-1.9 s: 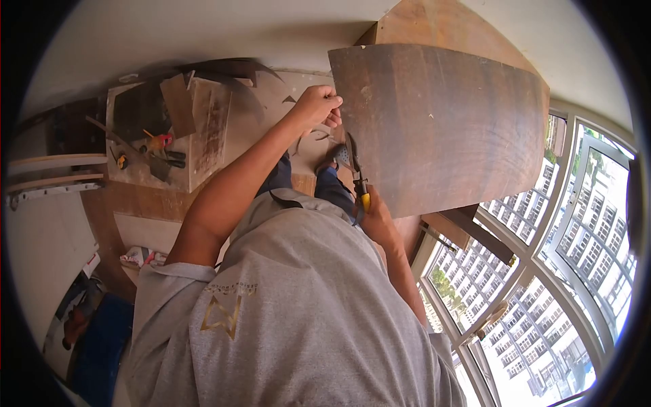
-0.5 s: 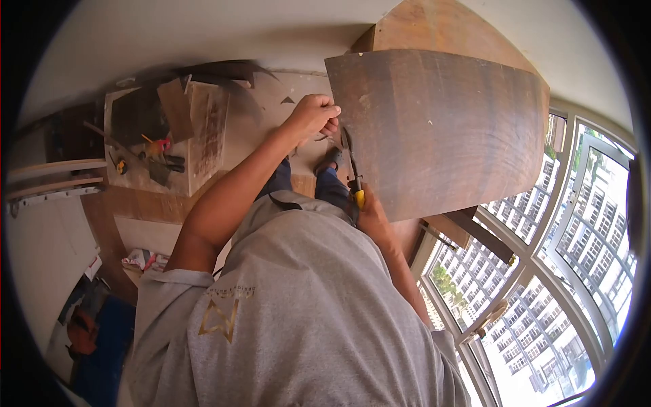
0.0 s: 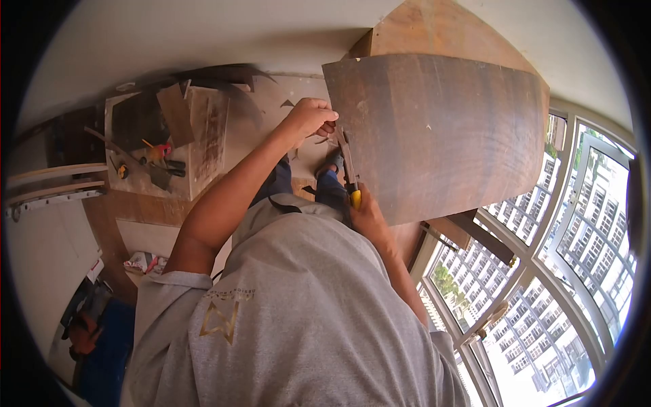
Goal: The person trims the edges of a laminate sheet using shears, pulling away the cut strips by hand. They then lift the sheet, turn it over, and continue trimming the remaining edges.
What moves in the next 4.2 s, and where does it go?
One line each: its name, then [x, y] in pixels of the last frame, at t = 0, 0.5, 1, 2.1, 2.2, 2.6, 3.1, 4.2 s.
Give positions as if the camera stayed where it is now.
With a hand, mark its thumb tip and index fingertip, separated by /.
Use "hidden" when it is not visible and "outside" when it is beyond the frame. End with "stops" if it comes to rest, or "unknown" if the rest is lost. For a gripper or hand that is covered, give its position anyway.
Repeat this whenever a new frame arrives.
yellow-handled shears: [350, 178] [349, 174] [350, 173] [351, 160] [351, 161] [354, 161] [353, 161] [353, 149]
large dark woodgrain laminate sheet: [444, 135] [442, 134] [439, 130] [433, 124] [433, 122] [413, 109] [408, 107] [415, 110]
left hand: [338, 106]/[334, 115] [335, 85]/[329, 97] [334, 87]/[329, 100] [330, 78]/[325, 89] [329, 77]/[324, 88] [327, 79]/[324, 92] stops
right hand: [349, 196]/[354, 181] [346, 196]/[352, 179] [346, 201]/[355, 179] [345, 192]/[352, 172] [347, 192]/[352, 174] [346, 197]/[349, 174] [346, 189]/[350, 177] [345, 180]/[350, 166]

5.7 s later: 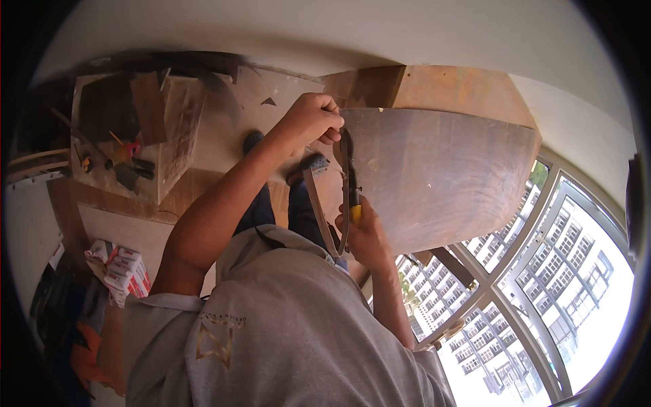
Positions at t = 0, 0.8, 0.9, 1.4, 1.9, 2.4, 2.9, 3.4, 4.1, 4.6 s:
yellow-handled shears: [351, 181] [351, 181] [351, 182] [350, 177] [352, 170] [355, 165] [355, 164] [355, 162] [355, 156] [356, 154]
long thin laminate strip: [337, 254] [323, 268] [340, 220] [354, 245] [337, 242] [309, 246] [311, 240] [299, 234] [294, 225] [296, 217]
left hand: [342, 117]/[337, 119] [350, 152]/[341, 157] [350, 151]/[341, 155] [353, 147]/[346, 152] [351, 143]/[343, 152] [349, 107]/[344, 112] [346, 104]/[341, 110] [347, 106]/[343, 110] [348, 104]/[346, 108] [349, 103]/[347, 106]
right hand: [340, 216]/[347, 197] [342, 212]/[352, 194] [340, 214]/[349, 194] [343, 205]/[351, 190] [341, 203]/[348, 194] [344, 197]/[350, 190] [351, 198]/[354, 192] [351, 195]/[359, 182] [352, 189]/[360, 176] [350, 187]/[359, 176]

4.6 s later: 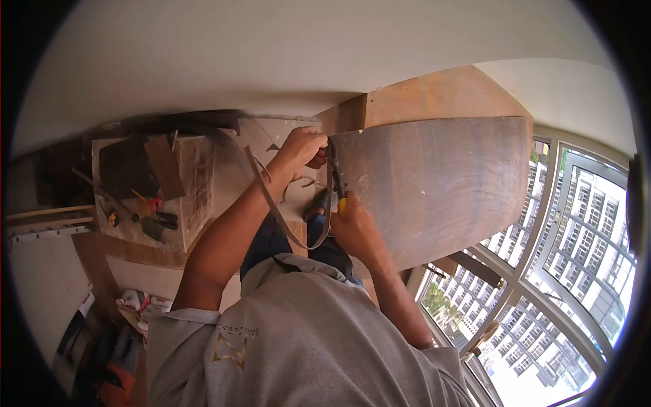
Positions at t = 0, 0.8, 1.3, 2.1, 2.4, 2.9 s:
yellow-handled shears: [339, 182] [393, 250] [429, 315] [415, 319] [335, 333] [192, 261]
long thin laminate strip: [307, 247] [281, 212] [292, 186] stops
left hand: [325, 139]/[325, 143] [245, 155]/[244, 159] [269, 181]/[265, 181] [382, 324]/[376, 297] [348, 329]/[337, 316] [188, 253]/[181, 257]
right hand: [338, 212]/[346, 201] [375, 277]/[382, 256] [404, 326]/[416, 307] [407, 334]/[407, 319] [346, 347]/[344, 332] [314, 302]/[308, 291]

